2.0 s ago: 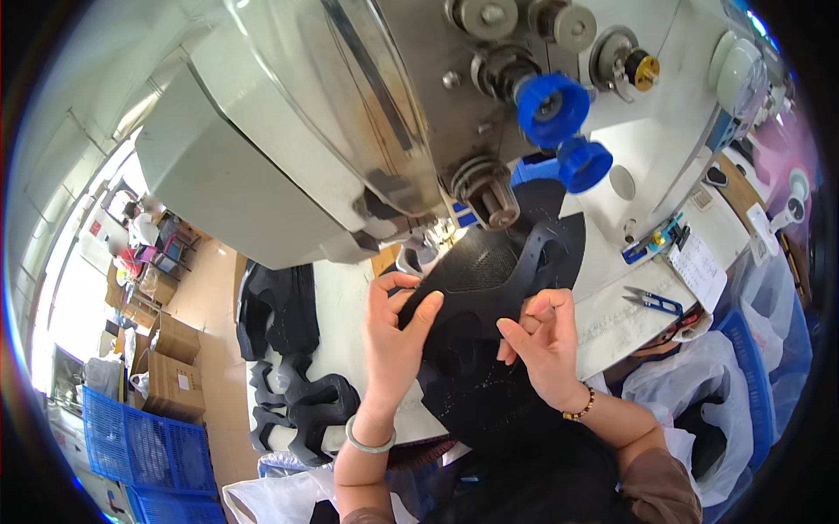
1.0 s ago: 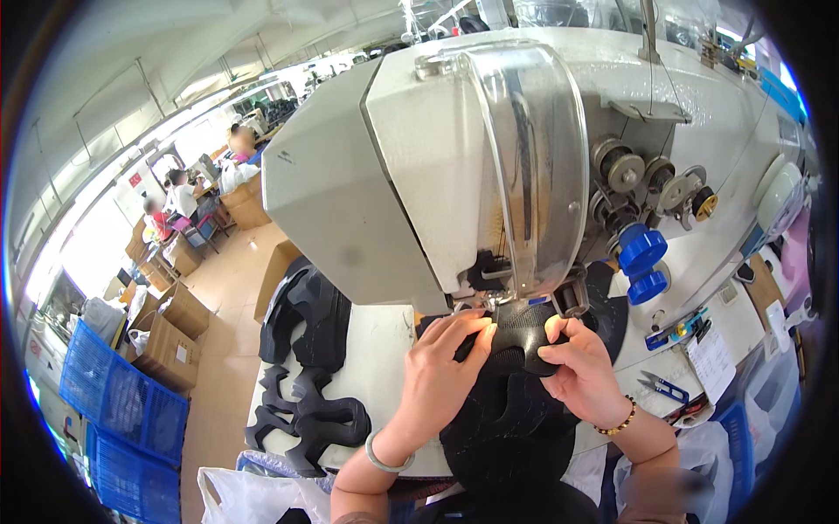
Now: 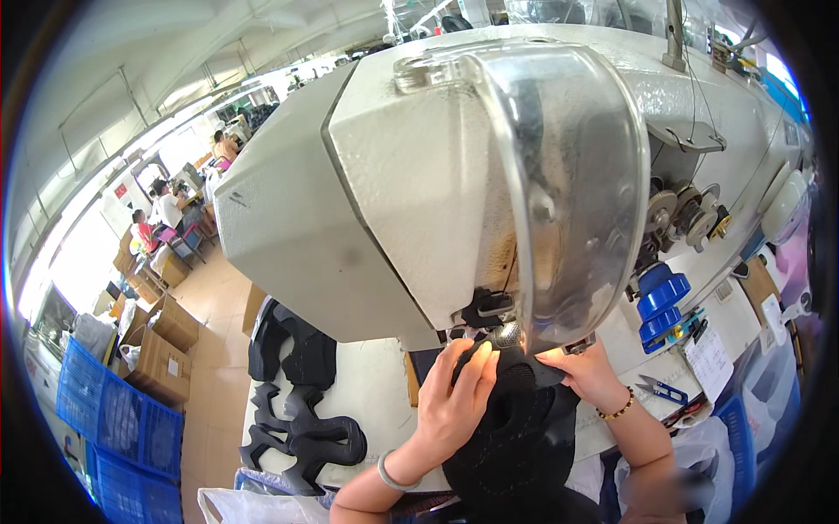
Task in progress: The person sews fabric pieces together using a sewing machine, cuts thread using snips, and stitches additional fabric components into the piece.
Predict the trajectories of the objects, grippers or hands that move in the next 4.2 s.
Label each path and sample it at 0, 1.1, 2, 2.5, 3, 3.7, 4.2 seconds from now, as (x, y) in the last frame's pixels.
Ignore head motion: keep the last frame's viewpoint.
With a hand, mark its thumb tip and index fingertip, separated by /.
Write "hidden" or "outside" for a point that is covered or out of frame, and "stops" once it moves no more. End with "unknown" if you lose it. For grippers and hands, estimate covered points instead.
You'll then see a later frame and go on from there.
black fabric shoe upper with overlay: (514, 393) (511, 392) (522, 376) (507, 410) (503, 416) (487, 410) (490, 414)
blue-handled thread snips: (665, 390) (665, 390) hidden hidden (658, 386) (524, 370) (516, 362)
left hand: (490, 358)/(486, 347) (486, 389)/(497, 363) (484, 376)/(508, 339) (465, 414)/(501, 389) (432, 406)/(437, 390) (447, 358)/(446, 393) (457, 356)/(465, 367)
right hand: (540, 361)/(538, 332) (518, 386)/(529, 377) (651, 243)/(633, 214) (653, 252)/(627, 253) (659, 403)/(660, 388) (522, 384)/(537, 356) (510, 384)/(527, 360)

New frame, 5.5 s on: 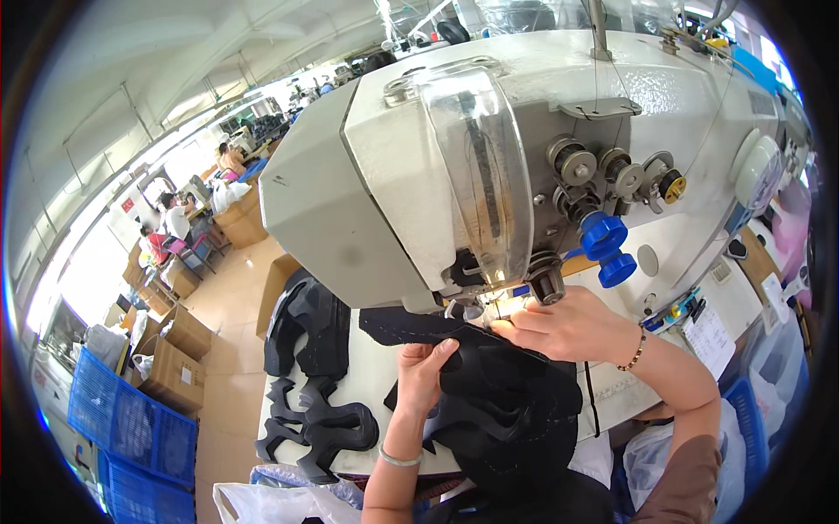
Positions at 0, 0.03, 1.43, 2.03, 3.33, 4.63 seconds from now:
black fabric shoe upper with overlay: (492, 386) (492, 386) (489, 415) (473, 426) stops
blue-handled thread snips: hidden hidden (552, 312) (525, 403) (475, 373) (457, 345)
metal bobbin cover: hidden hidden (465, 322) (468, 316) (429, 340) (435, 338)
left hand: (448, 342)/(446, 329) (449, 343)/(448, 331) (432, 380)/(426, 402) (488, 339)/(454, 301) (464, 306)/(466, 299) (439, 309)/(442, 309)
right hand: (523, 341)/(510, 329) (525, 341)/(514, 326) (534, 312)/(545, 301) (524, 401)/(514, 416) (477, 381)/(485, 397) (487, 322)/(476, 305)

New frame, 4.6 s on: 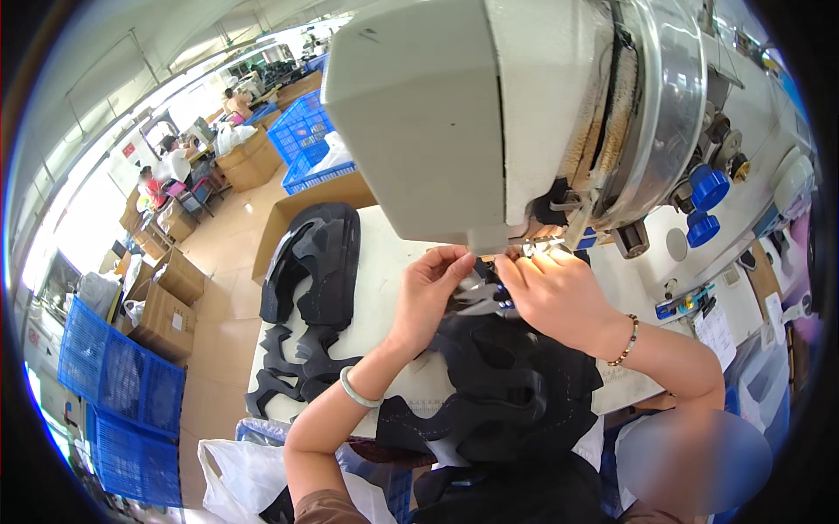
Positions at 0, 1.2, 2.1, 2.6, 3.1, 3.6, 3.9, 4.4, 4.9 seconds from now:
black fabric shoe upper with overlay: (498, 390) (498, 390) (498, 390) (506, 391) (559, 358) (555, 338) (554, 333) (548, 333) (545, 339)
blue-handled thread snips: (496, 300) (546, 321) (575, 344) (660, 353) stops
metal bobbin cover: (461, 291) (466, 285) (500, 273) stops
left hand: (469, 260)/(471, 260) (458, 256)/(461, 250) (466, 253)/(472, 253) (463, 349)/(449, 321) (511, 328)/(505, 330) (506, 285)/(482, 313) (511, 293)/(488, 315) stops
right hand: (522, 279)/(514, 259) (544, 297)/(522, 288) (575, 315)/(558, 299) (654, 362)/(671, 338) (572, 370)/(551, 347) (553, 298)/(554, 271) (556, 307)/(556, 280) (556, 310)/(558, 284) (564, 298)/(558, 279)

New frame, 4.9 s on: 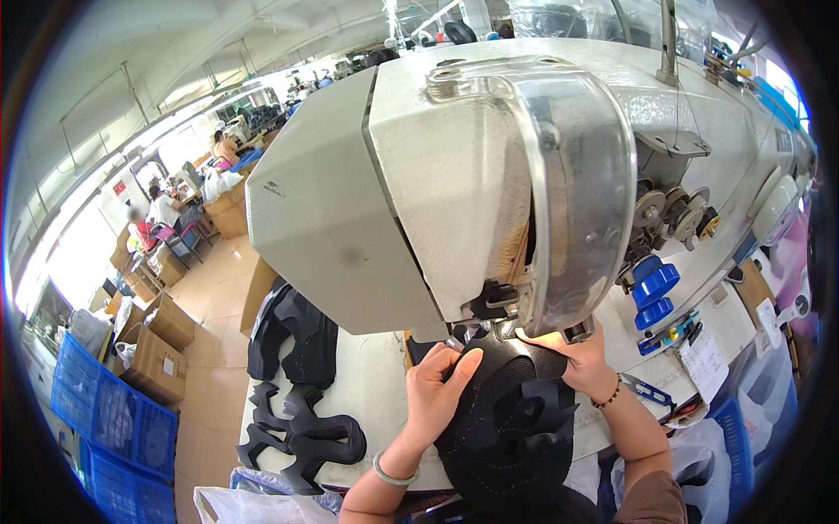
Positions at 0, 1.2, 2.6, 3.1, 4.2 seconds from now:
black fabric shoe upper with overlay: (509, 403) (521, 407) (518, 397) (516, 398) (524, 391)
left hand: (476, 354)/(456, 377) (491, 368)/(483, 353) (484, 372)/(491, 352) (469, 371)/(482, 348) (480, 407)/(489, 385)
right hand: (536, 353)/(528, 336) (559, 351)/(579, 342) (547, 345)/(535, 323) (537, 366)/(537, 348) (566, 379)/(572, 381)

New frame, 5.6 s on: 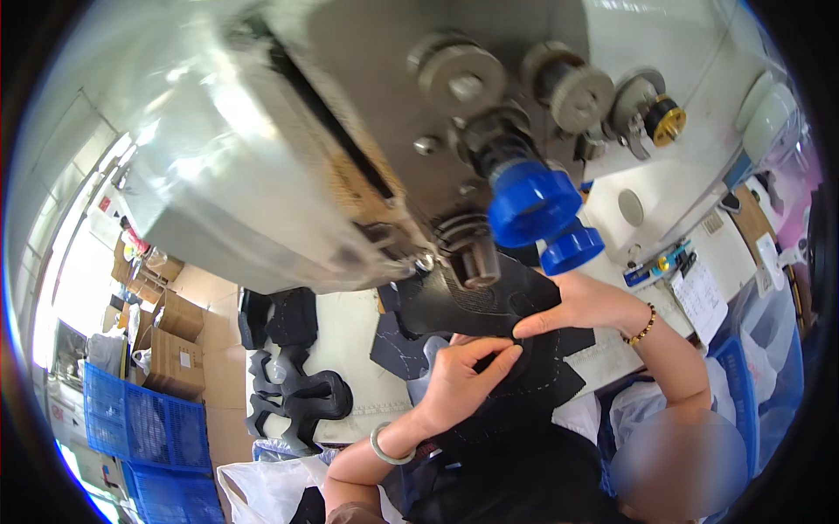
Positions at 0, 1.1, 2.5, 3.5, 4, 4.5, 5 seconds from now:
black fabric shoe upper with overlay: (478, 327) (482, 347) (472, 363) (453, 339) (455, 340) (454, 341) (461, 339)
left hand: (514, 357)/(511, 350) (420, 311)/(427, 334) (452, 344)/(440, 301) (427, 313)/(429, 293) (432, 302)/(426, 287) (434, 297)/(425, 283) (416, 312)/(421, 291)
right hand: (521, 333)/(507, 286) (522, 336)/(510, 308) (468, 329)/(471, 312) (451, 303)/(449, 312) (453, 321)/(462, 347) (470, 307)/(474, 330) (492, 294)/(491, 294)

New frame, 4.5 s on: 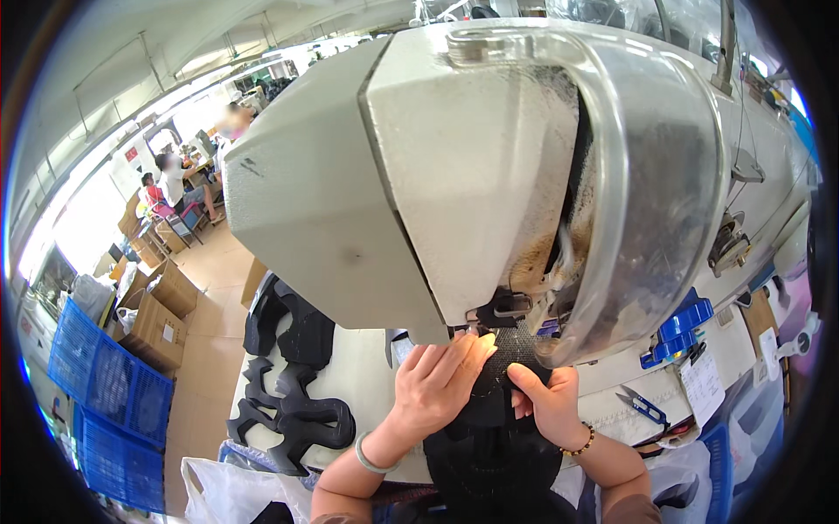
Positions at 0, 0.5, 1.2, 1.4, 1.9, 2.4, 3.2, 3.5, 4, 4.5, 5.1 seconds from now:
black fabric shoe upper with overlay: (492, 400) (497, 399) (491, 409) (493, 402) (495, 396) (482, 392) (491, 405) (518, 419) (490, 411) (503, 404) (506, 398)
left hand: (479, 355)/(477, 341) (460, 367)/(473, 348) (466, 377)/(482, 356) (468, 370)/(491, 354) (458, 373)/(479, 351) (449, 386)/(476, 352) (472, 377)/(493, 343) (491, 375)/(492, 338) (385, 367)/(359, 333) (468, 397)/(487, 368) (470, 402)/(497, 394)
right hand: (513, 370)/(510, 392) (533, 361)/(531, 361) (489, 387)/(491, 394) (502, 381)/(502, 375) (524, 365)/(515, 366) (480, 390)/(478, 424) (499, 386)/(485, 400) (520, 368)/(505, 363) (530, 359)/(529, 339) (565, 360)/(573, 377) (559, 363)/(578, 376)

